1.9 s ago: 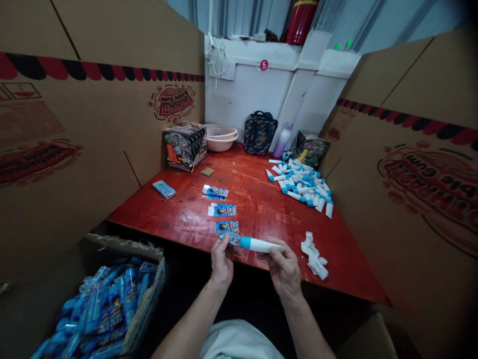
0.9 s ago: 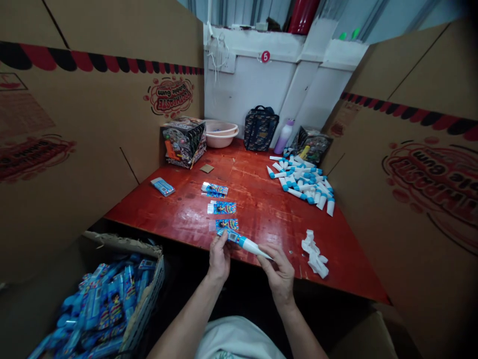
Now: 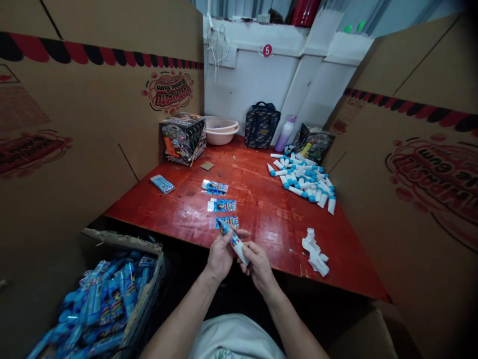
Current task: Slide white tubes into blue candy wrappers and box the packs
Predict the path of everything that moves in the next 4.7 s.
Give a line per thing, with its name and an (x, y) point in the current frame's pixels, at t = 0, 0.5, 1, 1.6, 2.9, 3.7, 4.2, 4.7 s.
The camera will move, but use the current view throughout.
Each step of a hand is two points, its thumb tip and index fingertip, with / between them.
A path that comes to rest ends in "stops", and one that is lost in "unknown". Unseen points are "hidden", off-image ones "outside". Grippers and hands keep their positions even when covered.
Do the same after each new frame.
white tube with blue cap: (238, 248) (232, 247) (228, 244) (200, 239) hidden hidden hidden hidden
blue candy wrapper: (229, 233) (228, 237) (226, 240) (199, 237) hidden hidden hidden hidden
blue candy wrapper: (230, 222) (230, 222) (230, 222) (230, 222) (242, 231) (260, 201) (246, 198) (232, 211)
white tube with blue cap: (298, 191) (298, 191) (298, 191) (298, 191) (298, 191) (298, 191) (283, 178) (262, 190)
left hand: (235, 232)/(238, 230) (230, 233)/(236, 236) (228, 236)/(235, 241) (211, 246)/(210, 243) (246, 227)/(246, 230) (260, 188)/(259, 196) (242, 184)/(244, 195) (227, 200)/(230, 210)
right hand: (243, 244)/(239, 249) (238, 253)/(238, 262) (233, 254)/(234, 262) (219, 248)/(219, 258) (246, 233)/(246, 240) (261, 197)/(260, 206) (281, 179)/(279, 178) (261, 192)/(259, 186)

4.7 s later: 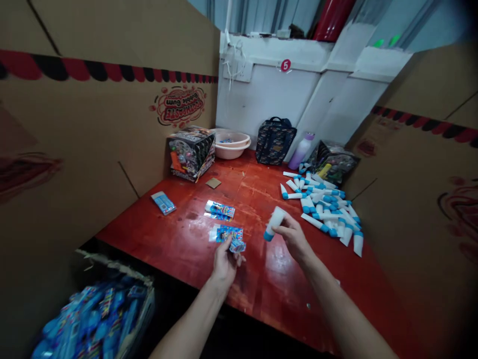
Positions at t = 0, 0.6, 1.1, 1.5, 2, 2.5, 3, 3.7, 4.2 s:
blue candy wrapper: (237, 245) (234, 279) (236, 286) (232, 291) (227, 286) (228, 287) (228, 285) (229, 282) (227, 289)
white tube with blue cap: (274, 223) (272, 288) (277, 305) (255, 330) (277, 297) (262, 311) (255, 303) (242, 298) (231, 299)
left hand: (232, 235)/(235, 247) (228, 272)/(232, 283) (230, 282)/(232, 289) (229, 282)/(227, 283) (222, 279)/(222, 285) (222, 280)/(223, 286) (227, 287)/(234, 283) (233, 289)/(237, 284) (229, 289)/(232, 288)
right hand: (273, 227)/(271, 219) (268, 306)/(277, 286) (275, 325)/(283, 304) (260, 344)/(261, 318) (282, 318)/(285, 293) (267, 330)/(267, 308) (260, 322)/(262, 305) (245, 312)/(240, 304) (236, 323)/(234, 331)

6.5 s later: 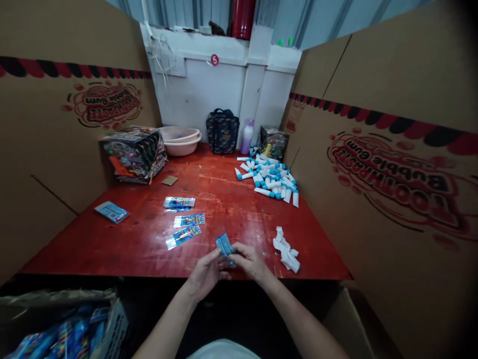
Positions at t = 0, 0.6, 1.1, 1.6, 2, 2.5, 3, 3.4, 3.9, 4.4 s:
blue candy wrapper: (226, 249) (229, 218) (214, 207) (202, 218) (192, 244) (188, 263) (193, 266) (196, 265) (191, 264) (191, 264)
white tube with blue cap: (264, 191) (264, 191) (259, 191) (259, 213) (232, 232) (229, 253) (236, 258) (235, 257) (232, 259) (230, 262)
left hand: (221, 251)/(229, 250) (230, 220)/(231, 221) (214, 205)/(216, 214) (205, 219)/(205, 225) (198, 239)/(200, 243) (195, 252)/(198, 253) (197, 255)/(200, 257) stops
right hand: (228, 257)/(225, 258) (232, 224)/(235, 234) (254, 191)/(253, 192) (251, 202)/(250, 203) (234, 229)/(234, 222) (232, 264)/(231, 254) (239, 269)/(239, 259) (238, 270)/(237, 260) (238, 272)/(239, 264) (234, 274)/(233, 267)

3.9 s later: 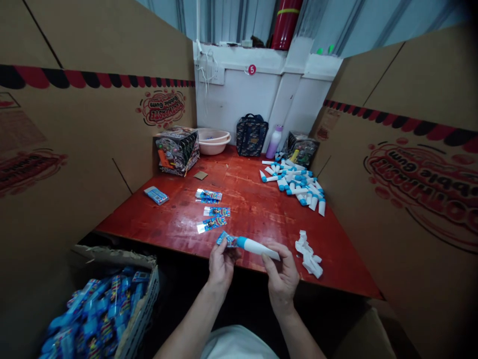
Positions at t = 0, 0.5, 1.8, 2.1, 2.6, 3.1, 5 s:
blue candy wrapper: (228, 240) (228, 241) (225, 239) (224, 238) (223, 234) (220, 233) hidden
white tube with blue cap: (258, 248) (255, 250) (251, 251) (247, 251) (239, 251) (232, 245) hidden
left hand: (228, 237)/(229, 240) (229, 239)/(229, 240) (222, 236)/(223, 236) (221, 234)/(222, 236) (227, 235)/(232, 236) (228, 236)/(239, 237) (199, 265)/(196, 254)
right hand: (267, 256)/(268, 249) (262, 257)/(263, 251) (259, 259)/(258, 254) (257, 269)/(248, 258) (249, 263)/(245, 258) (239, 249)/(236, 248) (311, 252)/(306, 250)

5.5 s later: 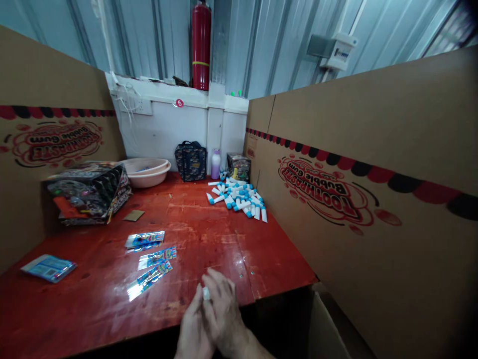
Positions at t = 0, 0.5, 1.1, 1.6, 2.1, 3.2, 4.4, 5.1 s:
crumpled white tissue: (206, 293) (238, 247) (246, 252) stops
blue candy wrapper: (150, 279) (150, 279) (144, 288) (155, 315) (179, 285) (190, 237) (162, 283) (155, 283)
white tube with blue cap: hidden hidden (236, 209) (236, 209) (236, 209) (233, 209) (178, 296) (172, 297)
left hand: (204, 289)/(213, 282) (198, 308)/(204, 291) (125, 333)/(130, 325) (129, 332)/(134, 320) (173, 279)/(176, 276) (188, 233)/(190, 239) (159, 278)/(160, 282) (157, 283)/(170, 278)
right hand: (207, 303)/(203, 282) (236, 249)/(234, 247) (145, 313)/(142, 291) (183, 310)/(179, 314) (181, 294)/(183, 295) (235, 211)/(233, 214) (192, 300)/(186, 286) (185, 299)/(183, 280)

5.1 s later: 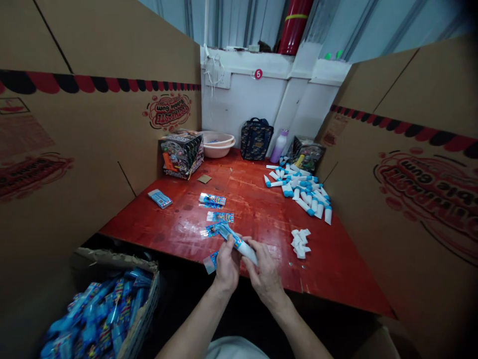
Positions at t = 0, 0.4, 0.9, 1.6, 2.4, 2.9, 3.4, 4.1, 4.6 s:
blue candy wrapper: (228, 234) (233, 233) (228, 247) (216, 250) hidden hidden hidden hidden hidden
white tube with blue cap: (247, 251) (244, 249) (235, 258) (216, 257) hidden hidden hidden hidden hidden
blue candy wrapper: (211, 262) (211, 262) (211, 262) (211, 262) (215, 277) (247, 244) (277, 204) (281, 189) (267, 196)
white tube with blue cap: (304, 206) (304, 206) (304, 206) (304, 206) (304, 206) (304, 206) (304, 206) (304, 206) (293, 206)
left hand: (231, 235)/(238, 236) (247, 245)/(251, 248) (225, 238)/(229, 240) (220, 250)/(224, 253) (124, 279)/(135, 267) (241, 246)/(241, 246) (262, 219)/(263, 226) (267, 203)/(267, 212) (256, 209)/(253, 212)
right hand: (250, 257)/(248, 241) (250, 252)/(247, 256) (242, 270)/(243, 273) (225, 268)/(225, 271) (230, 269)/(222, 267) (244, 255)/(245, 262) (266, 223)/(266, 230) (278, 209)/(279, 217) (298, 212)/(293, 207)

